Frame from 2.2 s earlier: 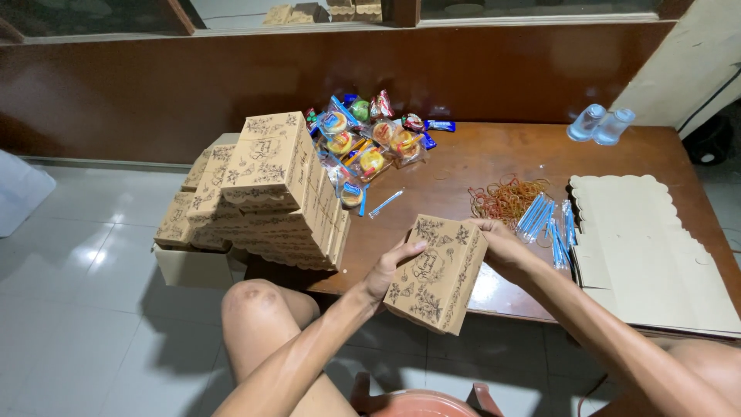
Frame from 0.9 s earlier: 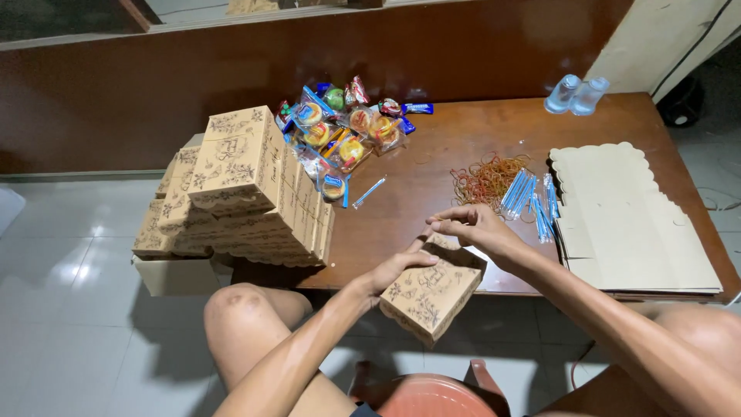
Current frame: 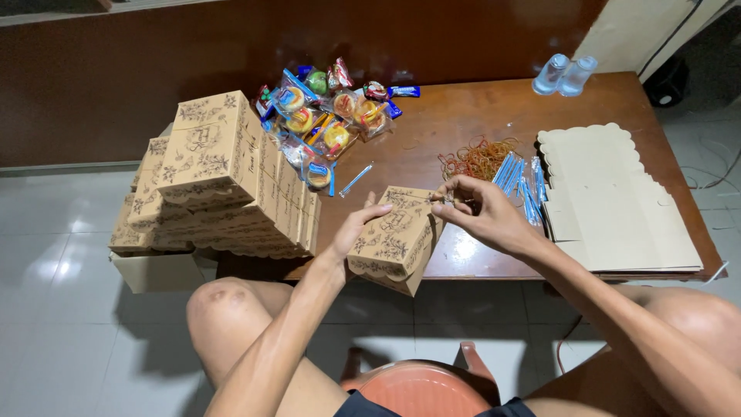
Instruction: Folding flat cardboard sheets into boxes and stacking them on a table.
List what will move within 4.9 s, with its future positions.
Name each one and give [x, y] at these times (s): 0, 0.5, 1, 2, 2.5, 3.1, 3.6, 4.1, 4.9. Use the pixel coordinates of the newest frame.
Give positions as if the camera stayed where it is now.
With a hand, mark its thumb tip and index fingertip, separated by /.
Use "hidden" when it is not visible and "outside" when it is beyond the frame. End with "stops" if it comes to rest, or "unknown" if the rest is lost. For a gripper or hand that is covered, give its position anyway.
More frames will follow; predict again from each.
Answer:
floral printed cardboard box: [395, 237] [389, 229] [408, 229] [446, 200] [436, 209] [428, 201] [428, 192] [341, 154] [101, 167]
rubber band: [415, 197] [400, 199] [408, 206] [443, 193] [433, 197] [428, 185] [429, 178] [348, 139] [93, 144]
left hand: [392, 212]/[371, 197] [383, 203]/[354, 186] [403, 212]/[397, 178] [451, 266]/[401, 195] [434, 237]/[399, 199] [426, 229]/[398, 185] [411, 230]/[386, 184] [289, 217]/[295, 170] [58, 207]/[68, 219]
right hand: [435, 216]/[437, 203] [426, 225]/[430, 192] [411, 235]/[436, 205] [450, 195]/[455, 191] [436, 203]/[450, 196] [452, 174]/[445, 189] [454, 187]/[446, 194] [478, 185]/[470, 157] [601, 187]/[612, 145]

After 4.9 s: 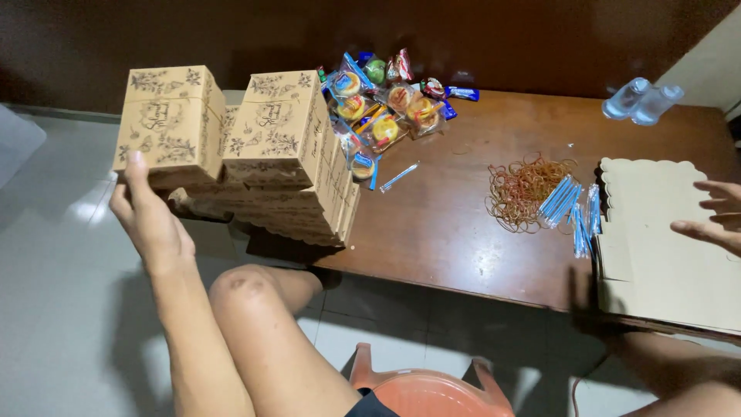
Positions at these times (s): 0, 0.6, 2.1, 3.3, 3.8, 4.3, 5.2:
floral printed cardboard box: [169, 124] [192, 120] stops
flat scalloped cardboard sheet: [668, 246] [668, 246] [668, 246] [668, 246] [686, 238] [684, 237] [692, 227]
rubber band: [166, 100] [197, 99] [203, 96] stops
left hand: [131, 158]/[133, 171] [149, 146]/[155, 158] [118, 181]/[88, 165] [435, 315]/[437, 287] [433, 315]/[433, 284] [431, 310]/[433, 278] [434, 308]/[434, 278]
right hand: [678, 226]/[698, 183] [650, 226]/[671, 185] [628, 236]/[643, 198] [599, 281]/[611, 269] [630, 273]/[632, 277] [655, 274]/[670, 273] [675, 240]/[691, 239]

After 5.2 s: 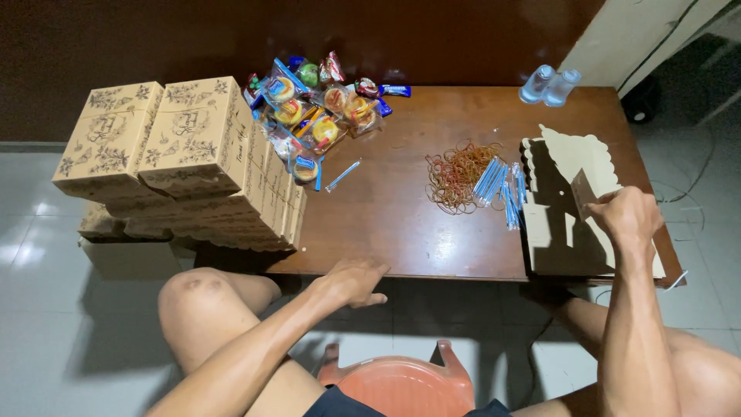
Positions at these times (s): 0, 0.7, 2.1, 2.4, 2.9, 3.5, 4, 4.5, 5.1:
flat scalloped cardboard sheet: [588, 195] [478, 159] [414, 219] [406, 209] stops
left hand: [385, 299]/[384, 271] [405, 280]/[395, 247] [372, 283]/[370, 291] [371, 262]/[367, 273] [369, 258]/[367, 256] [366, 252]/[364, 233] [372, 250]/[361, 242] [371, 245]/[360, 242] [371, 237]/[361, 243]
right hand: [585, 208]/[598, 206] [464, 181]/[471, 180] [408, 309]/[399, 263] [398, 288]/[394, 249] [400, 278]/[395, 256] [387, 274]/[392, 252] [380, 263]/[388, 256] [370, 257]/[388, 257] [377, 254]/[384, 259]

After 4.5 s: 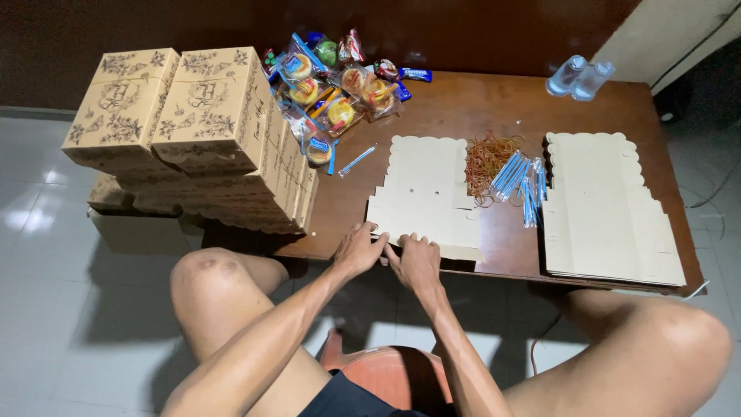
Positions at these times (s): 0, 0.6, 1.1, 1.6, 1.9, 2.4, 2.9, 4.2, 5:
left hand: [385, 233]/[374, 228] [386, 225]/[374, 230] [395, 234]/[373, 221] [379, 231]/[361, 231] [392, 235]/[378, 223] [396, 232]/[396, 244] [376, 226]/[358, 218] [374, 236]/[375, 237] [376, 240]/[375, 235]
right hand: [383, 245]/[400, 246] [390, 242]/[395, 247] [391, 240]/[397, 251] [382, 255]/[402, 250] [393, 261]/[401, 260] [388, 245]/[403, 248] [385, 237]/[402, 244] [374, 248]/[392, 242] [380, 228]/[395, 252]

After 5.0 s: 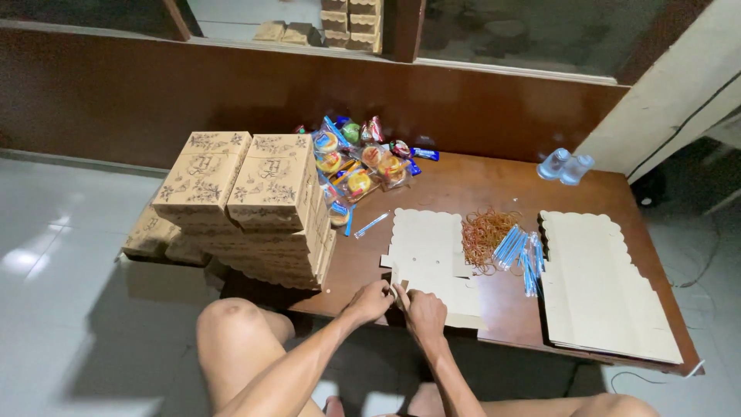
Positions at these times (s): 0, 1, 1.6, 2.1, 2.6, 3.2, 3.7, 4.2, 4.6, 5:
flat scalloped cardboard sheet: [430, 266] [437, 269] [438, 271] [443, 277] [448, 274] [444, 276] [442, 277] [444, 278] [457, 288] [457, 279]
left hand: [394, 297]/[392, 292] [389, 294]/[388, 291] [399, 301]/[400, 301] [408, 302]/[410, 300] [411, 295]/[413, 293] [402, 298]/[408, 301] [403, 294]/[400, 293] [395, 300]/[394, 297] [408, 306]/[408, 306] [416, 303]/[417, 304]
right hand: [397, 286]/[409, 311] [398, 290]/[414, 314] [407, 287]/[414, 313] [407, 306]/[414, 318] [422, 354]/[424, 295] [403, 337]/[413, 303] [407, 325]/[417, 331] [418, 328]/[423, 337] [420, 329]/[426, 338] [429, 298]/[428, 307]

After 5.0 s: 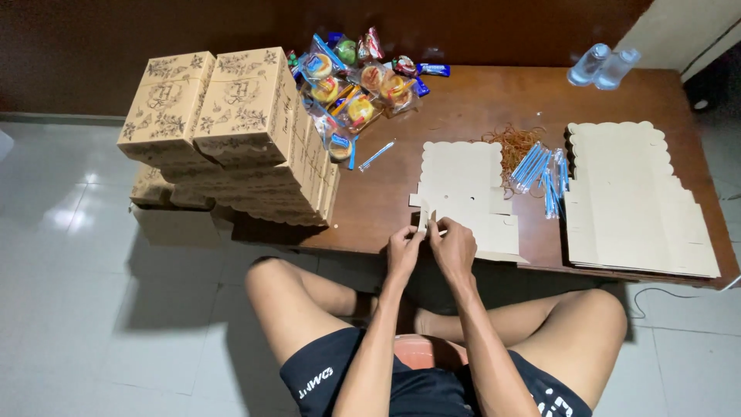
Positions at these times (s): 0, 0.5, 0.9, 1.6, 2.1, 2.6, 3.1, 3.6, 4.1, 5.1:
flat scalloped cardboard sheet: [464, 203] [464, 201] [464, 199] [464, 201] [464, 201] [463, 200] [459, 195] [453, 193] [441, 191] [436, 185]
left hand: [422, 231]/[424, 232] [424, 227]/[425, 228] [426, 229]/[427, 229] [420, 226]/[422, 228] [421, 227]/[421, 227] [427, 230]/[424, 229] [446, 228]/[429, 213] [476, 256]/[478, 251] [463, 242]/[459, 243] [454, 238]/[449, 231]
right hand: [433, 225]/[433, 233] [431, 233]/[426, 225] [430, 234]/[428, 232] [428, 236]/[427, 235] [424, 233]/[423, 230] [430, 231]/[427, 227] [489, 220]/[499, 221] [492, 239]/[504, 240] [485, 231]/[487, 232] [449, 231]/[458, 220]

